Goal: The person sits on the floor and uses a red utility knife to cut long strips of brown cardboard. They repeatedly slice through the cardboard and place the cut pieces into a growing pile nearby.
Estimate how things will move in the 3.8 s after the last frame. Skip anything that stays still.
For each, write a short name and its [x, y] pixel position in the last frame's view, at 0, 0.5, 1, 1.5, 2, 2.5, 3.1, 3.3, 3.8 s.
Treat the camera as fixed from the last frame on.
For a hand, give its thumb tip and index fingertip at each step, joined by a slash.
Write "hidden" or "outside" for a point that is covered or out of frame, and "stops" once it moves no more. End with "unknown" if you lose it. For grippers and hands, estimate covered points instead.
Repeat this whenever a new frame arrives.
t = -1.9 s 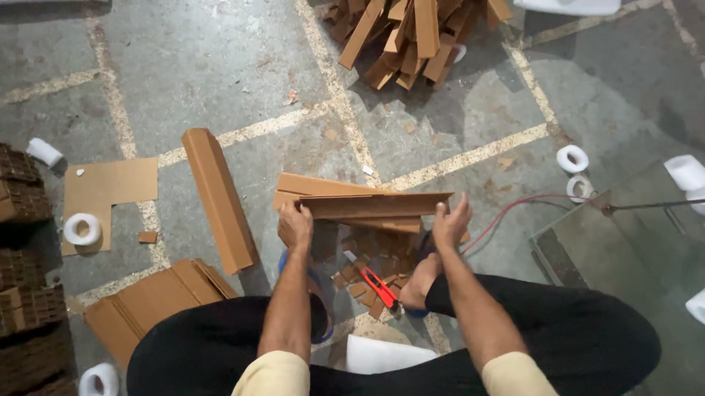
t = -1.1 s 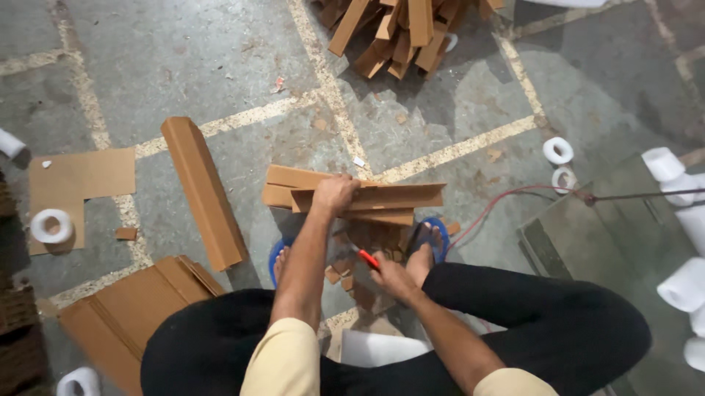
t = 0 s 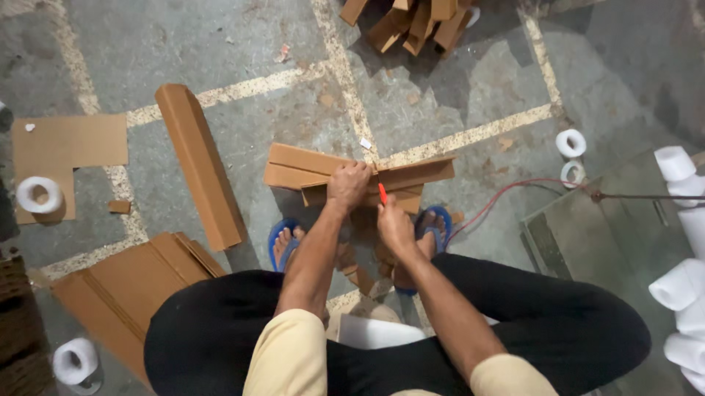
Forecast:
red utility knife: [382, 194] [391, 198] [394, 196] [387, 182] [380, 247] [375, 268] stops
notched cardboard angle strip: [378, 183] [380, 178] [376, 180] [378, 182] [384, 183] [386, 201] [383, 217] stops
brown cardboard angle strip: [378, 173] [381, 172] [379, 172] [381, 172] [390, 183] [390, 205] [464, 238] [545, 247] [558, 252]
left hand: [363, 179]/[366, 173] [363, 174]/[367, 167] [367, 172]/[370, 168] [370, 180]/[372, 177] [373, 177]/[375, 168] [370, 210]/[377, 196] [433, 171]/[431, 155] [458, 173]/[455, 160] [462, 185]/[455, 176]
right hand: [379, 206]/[389, 202] [390, 213]/[398, 205] [391, 211]/[399, 208] [384, 193]/[392, 192] [382, 257]/[387, 251] [387, 192]/[382, 177] [445, 162]/[444, 154] [478, 168]/[480, 159] [466, 182]/[458, 182]

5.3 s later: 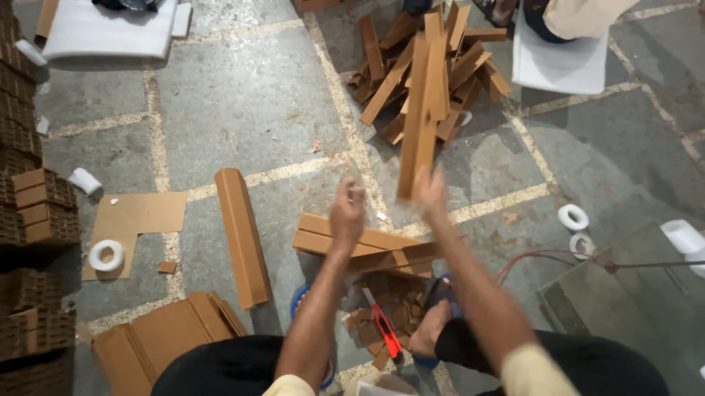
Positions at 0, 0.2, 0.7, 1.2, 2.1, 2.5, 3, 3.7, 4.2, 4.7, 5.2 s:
red utility knife: [384, 328] [384, 328] [384, 328] [384, 328] [384, 328] [384, 328] [384, 328] [384, 328] [384, 328] [381, 319] [408, 283]
notched cardboard angle strip: [397, 259] [397, 259] [397, 257] [404, 266] [404, 264] [394, 250] [387, 243] [389, 241] [384, 242] [396, 245] [392, 240]
brown cardboard angle strip: [420, 119] [436, 79] stops
brown cardboard angle strip: [242, 238] [242, 238] [238, 232] [239, 227] [391, 251] [388, 240] [386, 236] [383, 236] [379, 236] [390, 238] [389, 233]
left hand: [360, 190]/[355, 184] [290, 205]/[268, 199] [256, 245]/[225, 248] [259, 247]/[225, 256] [376, 252]/[378, 245] [373, 234]/[375, 229] [316, 235]/[311, 225] [319, 238]/[317, 228] [310, 236]/[299, 222] [378, 239]/[377, 237] [374, 239]/[375, 239]
right hand: [424, 168]/[441, 161] [472, 108]/[480, 98] [422, 250]/[416, 241] [427, 261]/[423, 255] [434, 260]/[424, 247] [411, 245]/[409, 238] [441, 248]/[459, 235] [446, 246]/[451, 240] [404, 282]/[408, 283] [395, 334]/[395, 328] [417, 297]/[417, 284]

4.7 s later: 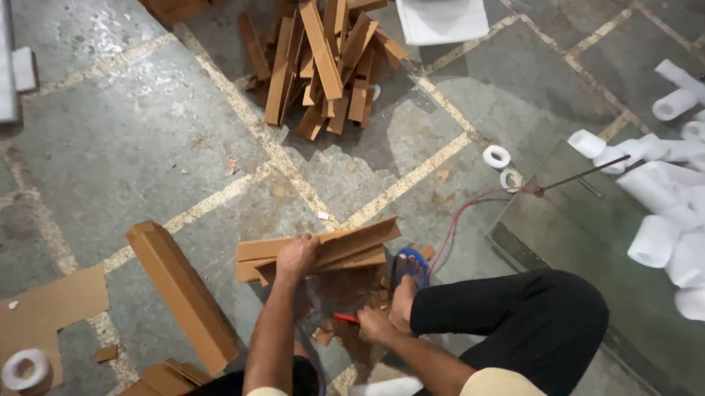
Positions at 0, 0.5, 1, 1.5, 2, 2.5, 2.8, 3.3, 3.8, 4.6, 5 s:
red utility knife: [347, 319] [354, 282] [339, 261] [333, 257] [349, 266] [340, 258] [340, 258] [333, 250] [352, 344] stops
notched cardboard angle strip: [331, 250] [303, 262] [284, 263] [279, 258] [277, 275] [276, 272] [274, 260] [288, 273] [340, 280] [311, 373] [311, 373]
brown cardboard angle strip: [328, 241] [330, 233] [337, 235] [335, 239] [335, 235] [338, 233] [339, 235] [335, 240] [344, 231] [325, 184] [387, 175]
left hand: [316, 246]/[315, 244] [312, 247]/[314, 246] [316, 245]/[316, 244] [315, 251]/[316, 247] [314, 248]/[318, 237] [320, 238]/[320, 236] [321, 243]/[323, 241] [321, 243]/[323, 236] [334, 254]/[331, 235] [339, 242]/[326, 224] [370, 209]/[368, 204]
right hand: [362, 330]/[361, 324] [368, 292]/[364, 278] [344, 273]/[349, 258] [338, 267]/[347, 263] [357, 275]/[361, 262] [347, 267]/[354, 254] [349, 268]/[358, 262] [341, 255]/[350, 252] [358, 300]/[359, 285] [344, 200]/[340, 185] [388, 203]/[386, 199]

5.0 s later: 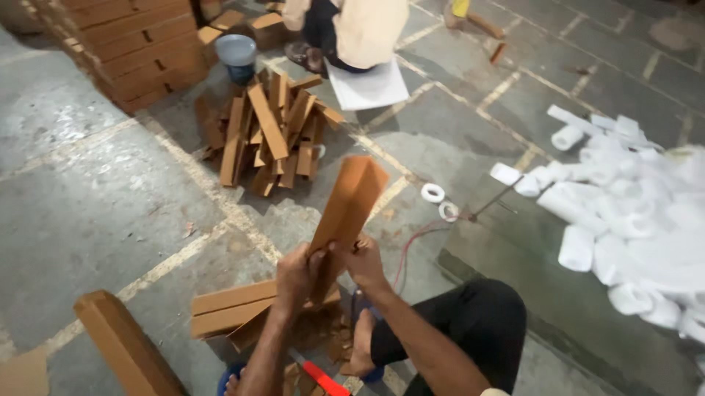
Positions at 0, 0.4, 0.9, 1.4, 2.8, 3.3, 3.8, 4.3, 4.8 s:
notched cardboard angle strip: [264, 322] [264, 322] [264, 322] [264, 322] [295, 257] [248, 307] [226, 319] [227, 302] [239, 299]
brown cardboard angle strip: [339, 225] [338, 254] [330, 266] [285, 247] [248, 141] stops
brown cardboard angle strip: [130, 352] [130, 352] [130, 352] [130, 352] [199, 280] [277, 318] [271, 303] [287, 294] [287, 295]
left hand: [321, 252]/[319, 249] [323, 269]/[322, 268] [337, 283]/[340, 281] [267, 260]/[270, 259] [211, 295]/[230, 286] [256, 304]/[255, 292] [221, 332]/[210, 318] [218, 325]/[212, 324] [218, 331]/[215, 329]
right hand: [336, 244]/[334, 242] [338, 264]/[337, 269] [339, 274]/[339, 284] [305, 314]/[305, 303] [336, 285]/[336, 267] [345, 288]/[336, 281] [322, 298]/[312, 288] [344, 276]/[357, 258] [347, 277]/[354, 268]

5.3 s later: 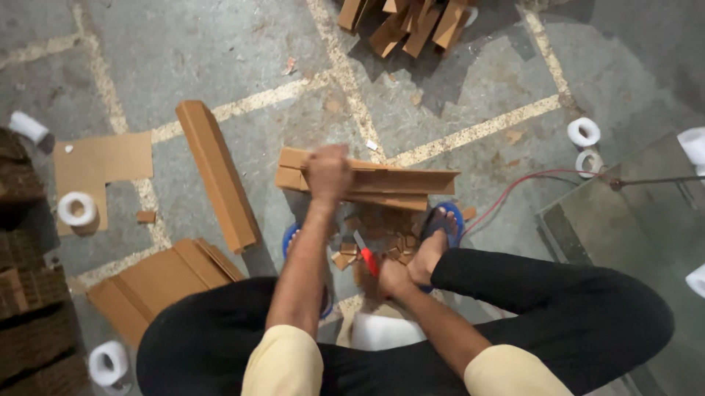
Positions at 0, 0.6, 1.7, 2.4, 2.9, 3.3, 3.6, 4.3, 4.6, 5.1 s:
red utility knife: [369, 260] [402, 219] [380, 193] [396, 194] [393, 189] [385, 177] [384, 240] [383, 282] stops
notched cardboard angle strip: [380, 183] [377, 177] [369, 177] [367, 179] [373, 173] [370, 178] [375, 182] [385, 202] [399, 232] [399, 232]
brown cardboard angle strip: [380, 172] [378, 166] [371, 168] [372, 168] [380, 164] [377, 169] [381, 169] [383, 174] [423, 136] [499, 154]
left hand: [345, 161]/[342, 149] [363, 166]/[365, 167] [363, 171]/[365, 169] [365, 172]/[369, 164] [373, 168]/[374, 166] [373, 165]/[374, 161] [376, 168]/[379, 160] [369, 195]/[373, 188] [408, 177]/[404, 152] [470, 161]/[476, 165]
right hand: [375, 284]/[379, 275] [403, 230]/[405, 213] [380, 205]/[390, 202] [396, 206]/[405, 202] [392, 204]/[402, 202] [387, 185]/[396, 182] [387, 244]/[397, 236] [394, 166]/[390, 164] [442, 146]/[440, 131] [491, 168]/[487, 165]

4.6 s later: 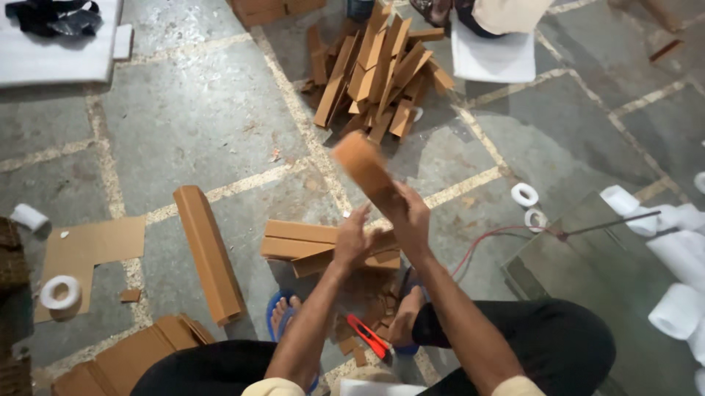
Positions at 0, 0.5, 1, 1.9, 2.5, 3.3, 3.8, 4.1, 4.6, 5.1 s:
notched cardboard angle strip: [355, 253] [355, 253] [355, 253] [355, 253] [355, 234] [376, 249] [367, 259] [356, 248] [345, 245] [349, 235]
brown cardboard angle strip: [378, 187] [460, 202] [433, 222] [388, 186] [379, 61] stops
brown cardboard angle strip: [209, 254] [209, 254] [209, 254] [209, 254] [202, 247] [174, 230] [346, 234] [355, 244] [346, 248] [355, 240]
left hand: [377, 228]/[371, 207] [419, 203]/[426, 207] [412, 210]/[421, 213] [367, 193]/[366, 190] [229, 254]/[189, 261] [214, 244]/[182, 259] [331, 235]/[335, 227] [344, 249]/[342, 245] [284, 257]/[278, 244] [284, 244]/[282, 237]
right hand: [398, 197]/[395, 185] [437, 208]/[435, 207] [434, 210]/[424, 220] [376, 246]/[378, 242] [371, 244]/[372, 227] [389, 243]/[386, 238] [388, 259]/[379, 247] [380, 252]/[373, 243] [409, 246]/[409, 232] [419, 241]/[418, 231]

